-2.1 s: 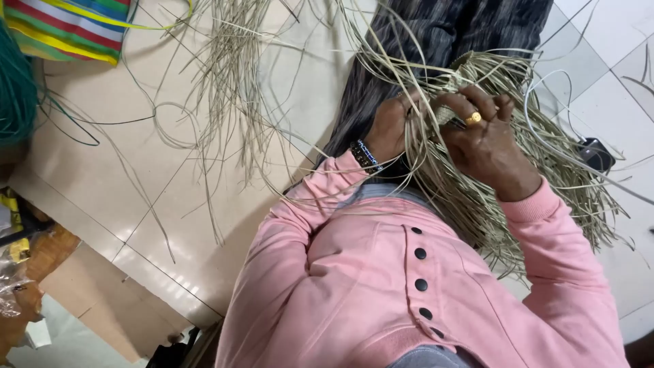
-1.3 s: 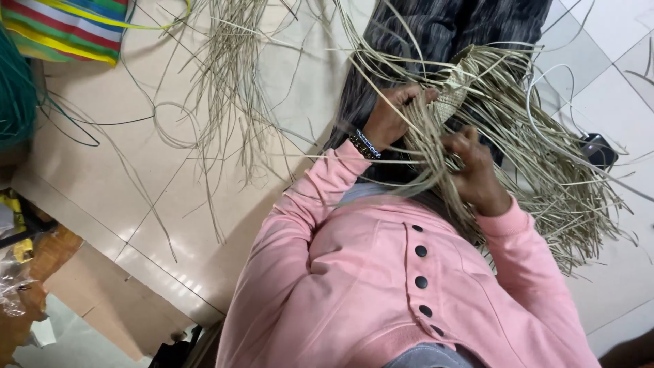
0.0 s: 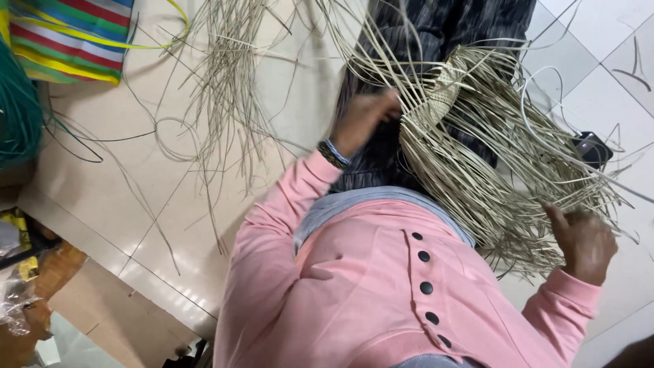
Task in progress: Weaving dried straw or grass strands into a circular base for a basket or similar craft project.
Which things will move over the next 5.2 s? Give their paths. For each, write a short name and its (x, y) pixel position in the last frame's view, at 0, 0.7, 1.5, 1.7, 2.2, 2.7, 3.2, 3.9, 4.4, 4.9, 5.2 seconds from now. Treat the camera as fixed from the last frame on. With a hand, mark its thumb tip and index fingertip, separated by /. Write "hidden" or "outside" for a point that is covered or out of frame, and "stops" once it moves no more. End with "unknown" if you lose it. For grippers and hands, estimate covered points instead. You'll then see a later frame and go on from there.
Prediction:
left hand: (390, 95)/(398, 111) (424, 116)/(419, 104) (425, 90)/(415, 77) (372, 87)/(404, 105) (404, 130)/(404, 101) (412, 115)/(411, 105) (408, 104)/(406, 109) (389, 121)/(384, 119) (399, 117)/(401, 124) (410, 121)/(410, 121) (409, 126)/(411, 128)
right hand: (547, 202)/(562, 240) (435, 109)/(426, 103) (298, 244)/(290, 238) (325, 204)/(313, 186) (440, 114)/(436, 141) (425, 132)/(427, 145) (418, 134)/(428, 148) (423, 126)/(418, 141) (424, 126)/(424, 140) (426, 143)/(435, 148) (442, 120)/(452, 107)

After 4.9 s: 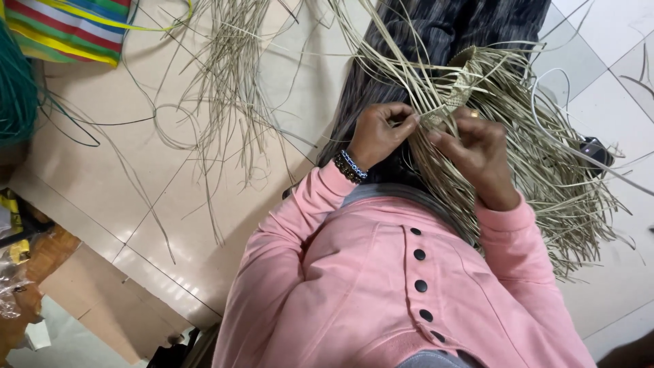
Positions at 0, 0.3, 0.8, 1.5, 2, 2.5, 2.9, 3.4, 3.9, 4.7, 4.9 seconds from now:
partly woven straw basket with long loose strands: (453, 96) (453, 93) (450, 88) stops
left hand: (417, 115)/(417, 114) (415, 119)/(417, 121) (415, 125)/(418, 115) (413, 120)/(415, 115) (415, 117)/(420, 113) (429, 123)/(430, 108) (415, 118)/(423, 116) (428, 122)/(433, 111) (427, 117)/(432, 118) (419, 130)/(425, 116) (422, 118)/(429, 113)
right hand: (433, 139)/(442, 144) (451, 114)/(463, 101) (428, 111)/(426, 107) (426, 122)/(425, 121) (427, 120)/(428, 121) (430, 110)/(428, 109) (425, 130)/(430, 125) (425, 108)/(423, 99) (437, 105)/(432, 106) (438, 108)/(431, 97) (437, 121)/(433, 121)

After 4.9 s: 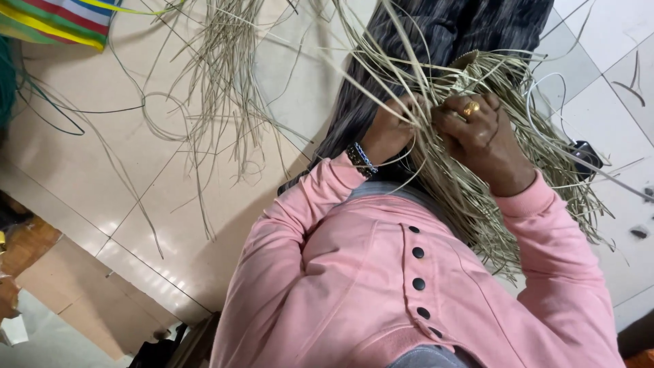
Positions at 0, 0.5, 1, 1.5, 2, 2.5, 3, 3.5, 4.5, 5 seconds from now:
partly woven straw basket with long loose strands: (454, 86) (455, 89) (454, 95) (448, 94) (447, 103) (450, 96) (445, 106) (431, 103) (424, 116) (432, 114)
left hand: (424, 119)/(431, 114) (429, 120)/(435, 103) (432, 121)/(438, 101) (434, 132)/(439, 116) (434, 112)/(427, 114) (426, 103)/(424, 112) (428, 111)/(424, 112) (411, 97)/(419, 91) (358, 54)/(357, 61) (357, 102)/(369, 120)
right hand: (439, 122)/(436, 122) (442, 112)/(439, 107) (452, 116)/(445, 115) (434, 108)/(431, 107) (431, 140)/(433, 140) (408, 144)/(417, 112) (418, 163)/(427, 164) (564, 229)/(564, 231) (413, 169)/(435, 173) (417, 170)/(430, 175)

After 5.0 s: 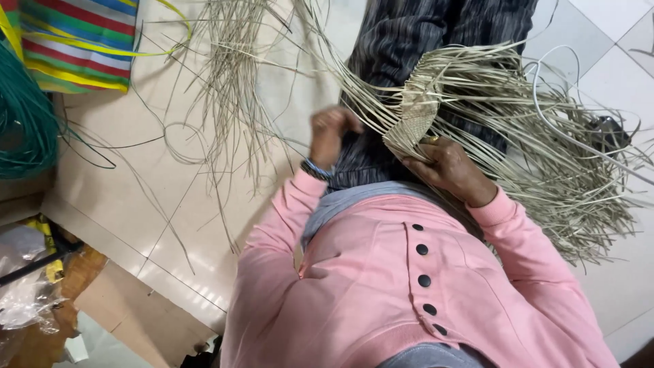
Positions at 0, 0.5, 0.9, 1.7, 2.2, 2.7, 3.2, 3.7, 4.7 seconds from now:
partly woven straw basket with long loose strands: (416, 110) (419, 101) (421, 86) (419, 94) (431, 94) (443, 96) (462, 97) (447, 97) (448, 96)
left hand: (345, 109)/(358, 124) (401, 115)/(377, 143) (403, 112)/(400, 102) (399, 107)/(375, 129) (416, 112)/(383, 131) (436, 133)/(429, 124) (405, 137)/(411, 132) (421, 114)/(427, 105) (446, 130)/(436, 122)
right hand: (409, 166)/(423, 170) (411, 155)/(425, 145) (407, 115)/(394, 97) (542, 87)/(547, 90) (495, 143)/(491, 146) (447, 105)/(449, 113) (337, 183)/(334, 181) (439, 138)/(443, 131) (460, 136)/(460, 135)

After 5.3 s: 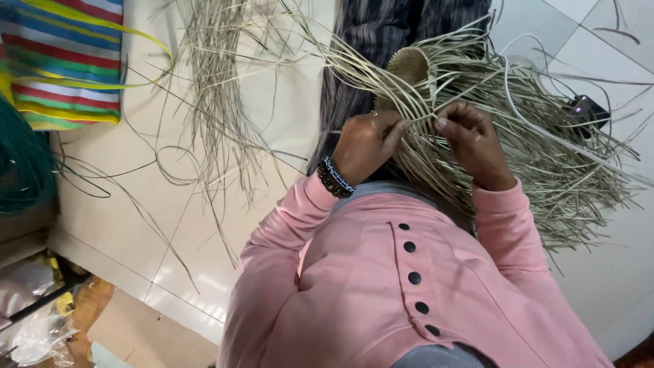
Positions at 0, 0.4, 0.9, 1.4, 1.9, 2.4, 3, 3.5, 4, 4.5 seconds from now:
partly woven straw basket with long loose strands: (417, 87) (416, 85) (420, 79) (422, 73) (423, 71) (421, 75) (417, 75) (415, 77) (412, 84) (418, 86)
left hand: (410, 120)/(400, 123) (406, 122)/(401, 124) (409, 117)/(405, 118) (413, 105)/(412, 107) (414, 105)/(411, 105) (413, 118)/(414, 111) (407, 114)/(405, 110) (408, 120)/(412, 118) (402, 120)/(404, 123) (399, 130)/(406, 132)
right hand: (437, 122)/(437, 122) (445, 117)/(442, 116) (462, 116)/(455, 126) (445, 104)/(443, 96) (446, 105)/(439, 90) (431, 114)/(428, 104) (425, 119)/(417, 107) (422, 121)/(415, 112) (417, 139)/(412, 136) (415, 127)/(411, 118)

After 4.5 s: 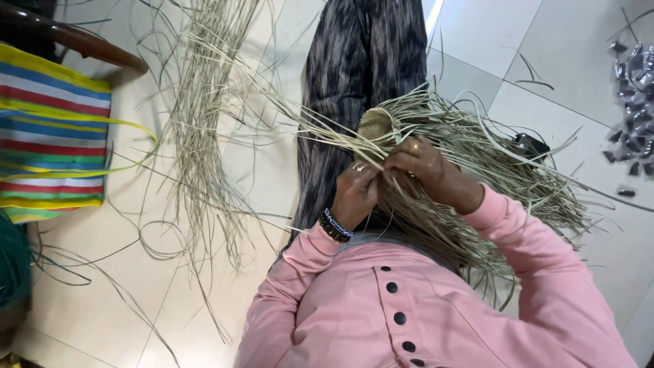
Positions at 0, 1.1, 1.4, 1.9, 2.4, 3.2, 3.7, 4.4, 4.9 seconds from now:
partly woven straw basket with long loose strands: (382, 136) (367, 144) (368, 145) (360, 148) (358, 148) (338, 154) stops
left hand: (373, 175)/(380, 176) (351, 171)/(362, 166) (355, 177)/(366, 172) (354, 185)/(356, 183) (346, 180)/(350, 177) (329, 196)/(329, 184) (336, 199)/(336, 183) (337, 190)/(337, 185) (336, 190)/(335, 181)
right hand: (386, 171)/(381, 163) (377, 177)/(372, 173) (378, 182)/(364, 167) (364, 182)/(355, 172) (368, 188)/(359, 177) (343, 196)/(337, 189) (346, 188)/(336, 180) (356, 204)/(354, 196) (360, 194)/(349, 181)

